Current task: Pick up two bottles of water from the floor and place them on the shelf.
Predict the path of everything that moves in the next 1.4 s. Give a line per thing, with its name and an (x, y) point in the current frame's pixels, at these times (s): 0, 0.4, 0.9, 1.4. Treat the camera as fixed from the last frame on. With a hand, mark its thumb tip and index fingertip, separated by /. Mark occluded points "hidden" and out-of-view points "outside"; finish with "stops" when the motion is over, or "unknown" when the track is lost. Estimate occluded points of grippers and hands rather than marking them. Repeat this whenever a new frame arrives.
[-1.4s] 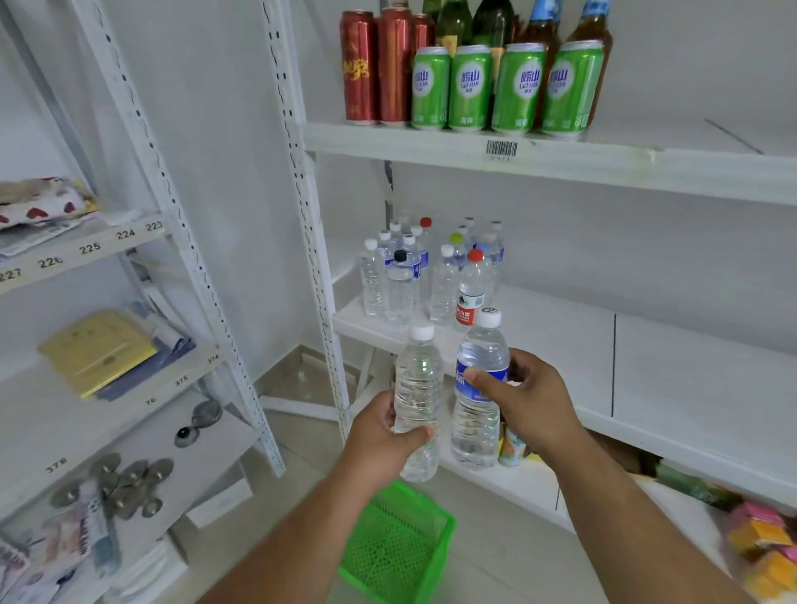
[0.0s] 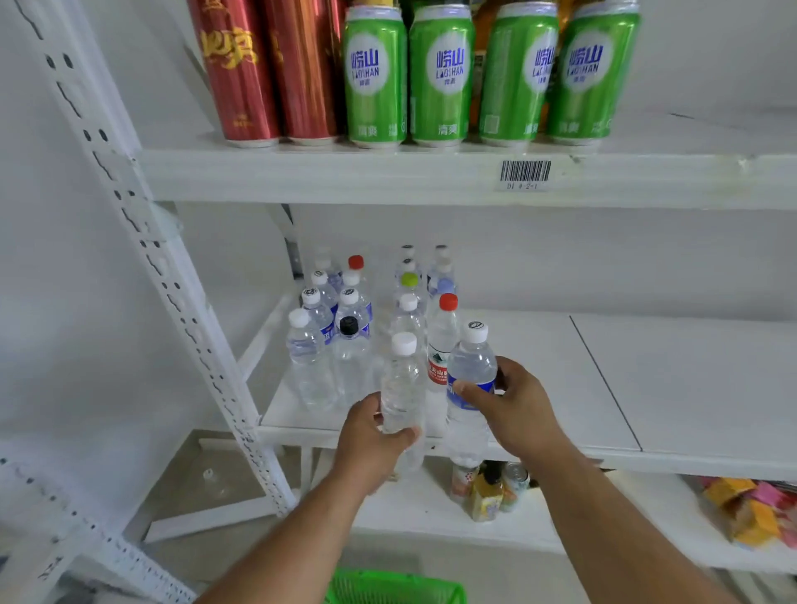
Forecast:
clear unlabeled water bottle with white cap: (402, 401) (406, 377) (408, 366) (404, 365)
water bottle with blue label and white cap: (471, 390) (464, 372) (450, 363) (445, 359)
left hand: (417, 429)/(401, 400) (419, 405)/(405, 382) (422, 389)/(408, 367) (418, 388)/(401, 363)
right hand: (460, 383)/(470, 366) (454, 370)/(463, 353) (442, 365)/(449, 347) (434, 363)/(445, 343)

